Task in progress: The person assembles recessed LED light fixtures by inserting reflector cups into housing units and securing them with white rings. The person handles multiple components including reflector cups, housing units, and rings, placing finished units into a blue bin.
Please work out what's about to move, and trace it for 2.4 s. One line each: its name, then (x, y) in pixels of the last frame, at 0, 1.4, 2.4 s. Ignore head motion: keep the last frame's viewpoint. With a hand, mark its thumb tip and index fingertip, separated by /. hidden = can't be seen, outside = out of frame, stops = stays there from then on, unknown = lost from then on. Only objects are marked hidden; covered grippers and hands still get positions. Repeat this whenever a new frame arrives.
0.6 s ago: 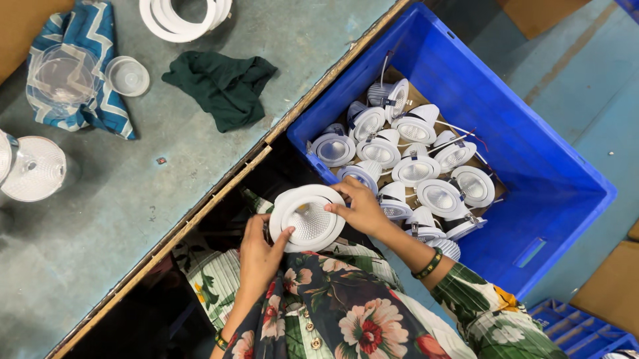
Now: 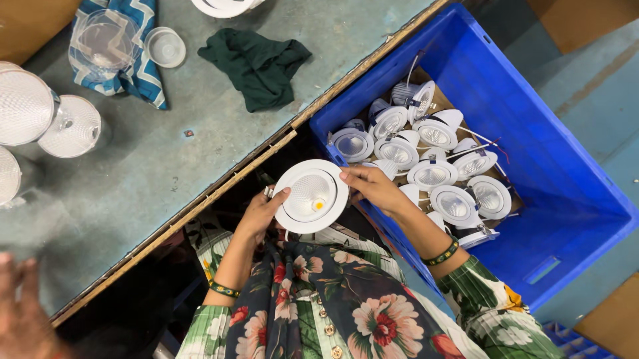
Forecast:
white round LED light fixture: (310, 196) (332, 205) (317, 194)
left hand: (287, 190)/(290, 194) (312, 217)/(297, 198) (296, 164)/(306, 171)
right hand: (343, 175)/(332, 172) (348, 172)/(345, 176) (337, 174)/(329, 178)

